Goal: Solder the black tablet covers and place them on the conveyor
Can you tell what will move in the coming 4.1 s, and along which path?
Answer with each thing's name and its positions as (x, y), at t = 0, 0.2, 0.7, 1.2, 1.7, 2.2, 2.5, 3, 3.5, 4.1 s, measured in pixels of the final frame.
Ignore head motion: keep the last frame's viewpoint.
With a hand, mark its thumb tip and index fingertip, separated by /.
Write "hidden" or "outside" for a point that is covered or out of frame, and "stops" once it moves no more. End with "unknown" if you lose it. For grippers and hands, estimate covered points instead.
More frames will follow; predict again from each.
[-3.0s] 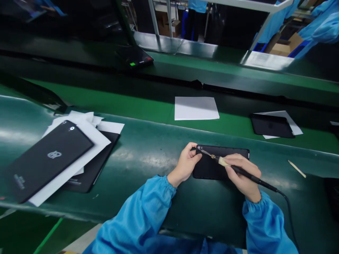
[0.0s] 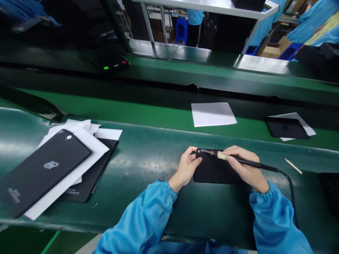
soldering iron: (233, 159) (237, 161) (232, 167) (230, 167) (231, 171) (230, 171) (232, 172) (229, 170) (228, 167) (289, 156)
black tablet cover: (220, 167) (220, 167) (220, 167) (221, 167) (220, 165) (220, 165) (220, 164) (220, 165) (220, 166) (226, 159)
left hand: (205, 159)/(199, 154) (205, 159)/(199, 153) (205, 159)/(199, 153) (205, 159)/(199, 153) (204, 158)/(198, 153) (205, 158)/(198, 153) (204, 158)/(197, 152) (205, 158)/(198, 153) (205, 158)/(198, 153) (203, 151)/(197, 146)
right hand: (228, 158)/(224, 156) (232, 160)/(228, 159) (228, 163)/(226, 163) (227, 163)/(224, 163) (228, 167)/(225, 165) (227, 168)/(223, 165) (229, 168)/(227, 166) (225, 170)/(220, 167) (224, 167)/(219, 165) (296, 154)/(282, 148)

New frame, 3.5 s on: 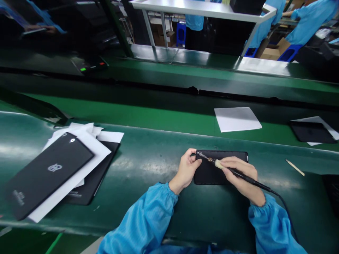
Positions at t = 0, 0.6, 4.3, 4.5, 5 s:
soldering iron: (228, 169) (290, 158) hidden (271, 154) (254, 160)
black tablet cover: (220, 168) (232, 161) hidden (275, 120) (275, 120)
black tablet cover: (50, 172) (50, 172) (212, 167) (217, 163) (222, 166)
left hand: (205, 160)/(199, 155) (204, 153)/(198, 149) (195, 156)/(190, 147) (200, 151)/(196, 148) (204, 156)/(199, 151)
right hand: (224, 169)/(219, 167) (297, 156)/(283, 149) unknown

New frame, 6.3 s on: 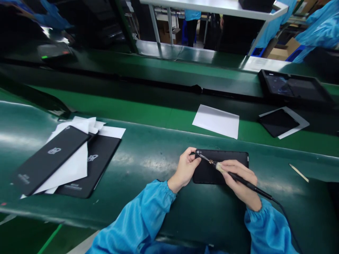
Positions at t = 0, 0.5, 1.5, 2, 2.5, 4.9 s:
soldering iron: (229, 173) (232, 169) (235, 167) (231, 169) (233, 176) hidden
black tablet cover: (220, 167) (221, 167) (221, 169) (221, 169) (220, 168) (247, 122)
white paper sheet: (71, 167) (71, 167) (71, 167) (71, 167) (71, 167) (66, 173)
left hand: (204, 159)/(199, 154) (205, 160)/(199, 155) (204, 161)/(199, 155) (204, 161)/(199, 155) (204, 160)/(198, 155) (54, 172)/(31, 154)
right hand: (225, 173)/(221, 170) (226, 169)/(222, 166) (227, 166)/(225, 165) (224, 167)/(222, 166) (229, 172)/(227, 170) unknown

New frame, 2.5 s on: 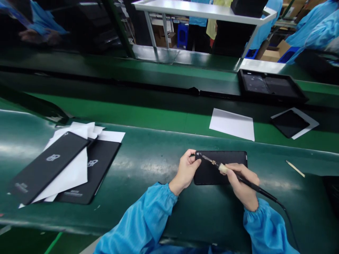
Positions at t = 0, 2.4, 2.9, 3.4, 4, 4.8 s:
soldering iron: (233, 174) hidden hidden (286, 158) (290, 156) (260, 158)
black tablet cover: (220, 168) (273, 123) stops
black tablet cover: (50, 163) (40, 171) (110, 146) (193, 117) (202, 134) (232, 165)
white paper sheet: (71, 174) (59, 185) (107, 167) (185, 124) (209, 114) (209, 114)
left hand: (204, 160)/(198, 156) (54, 179)/(29, 161) (116, 160)/(105, 135) (185, 129)/(181, 111) (178, 140)/(179, 129) (210, 156)/(205, 148)

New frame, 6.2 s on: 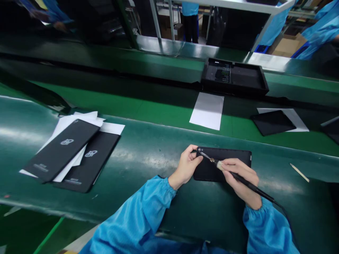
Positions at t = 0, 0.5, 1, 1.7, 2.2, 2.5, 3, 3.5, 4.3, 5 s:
soldering iron: (230, 171) (236, 167) (235, 161) (231, 176) (227, 175) (228, 175) (232, 170) (230, 168) hidden hidden
black tablet cover: (222, 164) (221, 166) (221, 166) (220, 162) (220, 162) (221, 162) (221, 164) (222, 165) (251, 122) (258, 125)
black tablet cover: (63, 147) (63, 147) (63, 147) (63, 147) (63, 147) (63, 147) (63, 147) (63, 147) (63, 147) (114, 133)
white paper sheet: (73, 160) (73, 160) (73, 160) (73, 160) (73, 160) (73, 160) (73, 160) (73, 160) (73, 160) (120, 130)
left hand: (206, 158)/(200, 152) (207, 158)/(201, 153) (206, 158)/(201, 153) (204, 157)/(197, 151) (204, 157)/(198, 152) (204, 157)/(198, 151) (205, 158)/(199, 152) (206, 158)/(200, 153) (220, 108)/(216, 105) unknown
right hand: (225, 172)/(220, 169) (230, 166)/(226, 165) (226, 160)/(223, 160) (227, 171)/(225, 168) (224, 170)/(221, 166) (226, 170)/(223, 167) (226, 166)/(222, 164) (224, 165)/(221, 163) unknown

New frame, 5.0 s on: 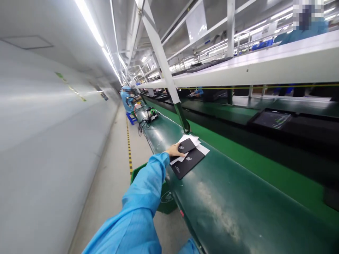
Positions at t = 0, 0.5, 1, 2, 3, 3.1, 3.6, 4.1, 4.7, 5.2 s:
black tablet cover: (206, 150) (218, 152) (280, 159) outside (318, 242) (318, 241) (317, 242) (315, 241) (317, 243) (318, 244)
white paper sheet: (213, 150) (228, 147) (309, 171) (308, 167) stops

